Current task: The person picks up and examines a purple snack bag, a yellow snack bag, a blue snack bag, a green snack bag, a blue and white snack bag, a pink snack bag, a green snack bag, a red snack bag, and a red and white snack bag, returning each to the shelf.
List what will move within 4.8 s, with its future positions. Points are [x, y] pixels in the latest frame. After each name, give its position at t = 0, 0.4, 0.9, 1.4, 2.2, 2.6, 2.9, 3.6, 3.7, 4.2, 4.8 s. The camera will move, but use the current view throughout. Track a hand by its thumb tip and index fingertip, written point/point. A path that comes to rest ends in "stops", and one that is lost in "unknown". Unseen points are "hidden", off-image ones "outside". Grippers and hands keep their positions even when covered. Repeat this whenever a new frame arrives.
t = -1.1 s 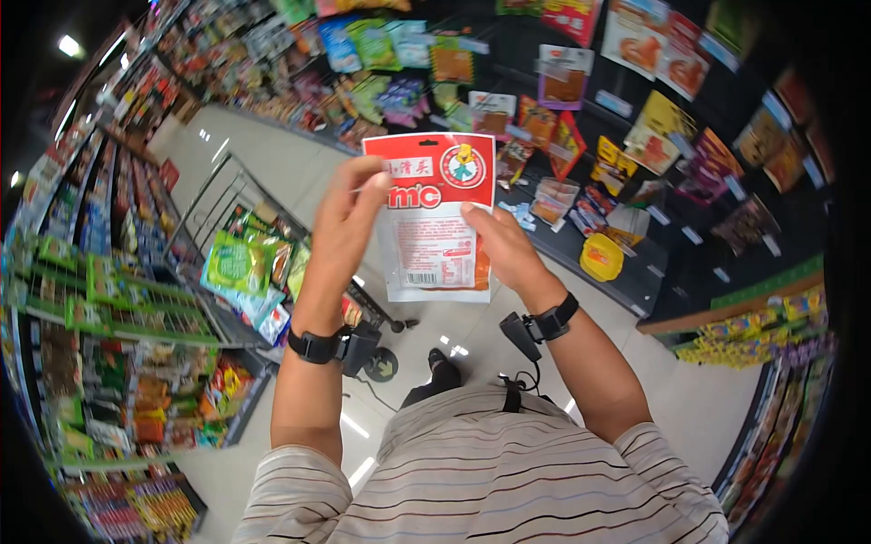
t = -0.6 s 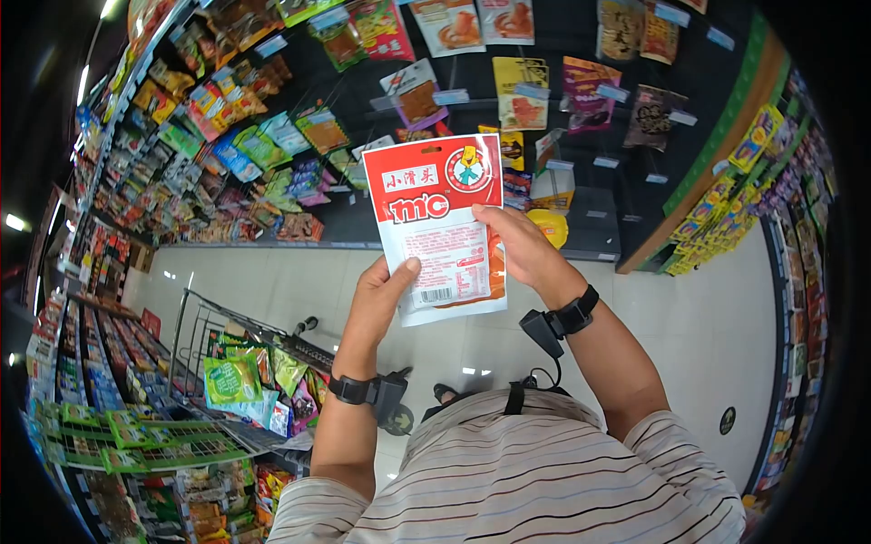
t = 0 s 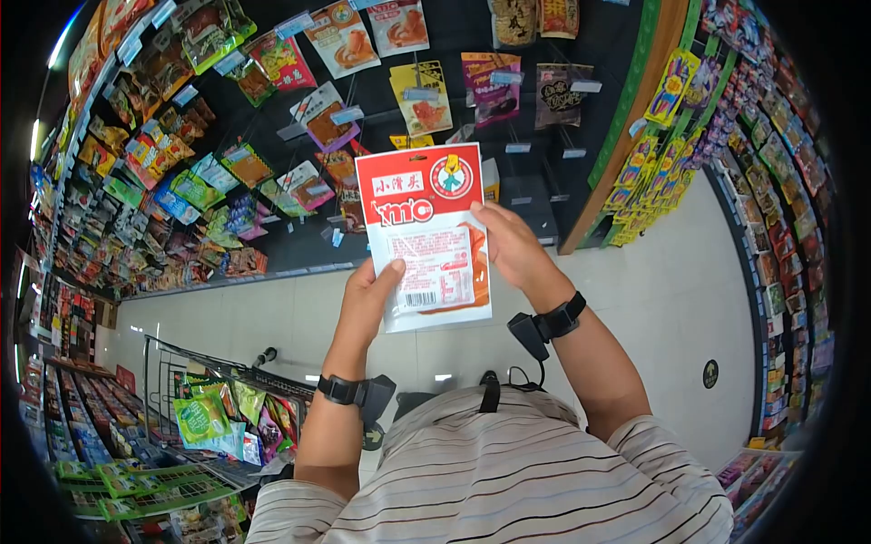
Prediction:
red and white snack bag: [426, 238] [465, 196] [496, 218] [489, 237] [494, 236] [487, 276] [484, 287] [489, 288] [492, 289] [511, 280] [462, 228]
left hand: [398, 263]/[404, 253] [486, 270]/[477, 236] [427, 237]/[417, 211] [435, 238]/[442, 238] [456, 231]/[462, 229] [461, 271]/[467, 262] [461, 283]/[467, 279] [464, 280]/[469, 278] [468, 280]/[472, 278] [485, 272]/[490, 269] [427, 221]/[435, 216]
right hand: [475, 205]/[458, 205] [475, 212]/[457, 199] [531, 211]/[505, 204] [523, 218]/[500, 214] [527, 220]/[515, 218] [519, 243]/[510, 240] [513, 241]/[505, 239] [518, 240]/[509, 238] [524, 244]/[514, 240] [547, 238]/[536, 230] [500, 193]/[487, 186]

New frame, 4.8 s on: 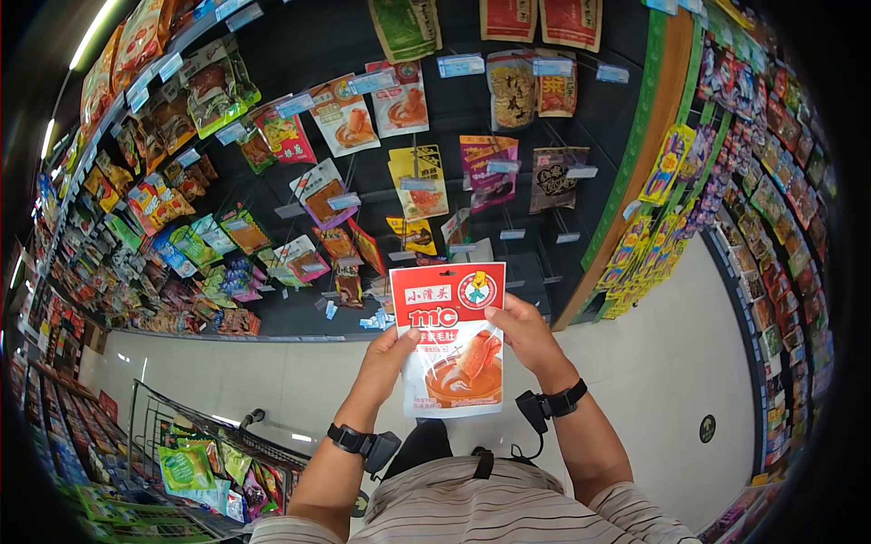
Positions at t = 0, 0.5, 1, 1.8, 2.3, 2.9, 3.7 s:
red and white snack bag: [450, 340] [388, 272] [367, 220] [374, 189] [393, 141] [376, 116] [377, 92]
left hand: [416, 332]/[425, 325] [359, 270]/[373, 267] [342, 237]/[356, 234] [348, 203]/[363, 206] [369, 151]/[376, 153] [364, 106]/[370, 104] [367, 79]/[370, 79]
right hand: [489, 308]/[477, 298] [419, 239]/[412, 236] [391, 190]/[390, 186] [398, 158]/[394, 157] [417, 115]/[412, 116] [402, 102]/[399, 100] [391, 76]/[388, 80]

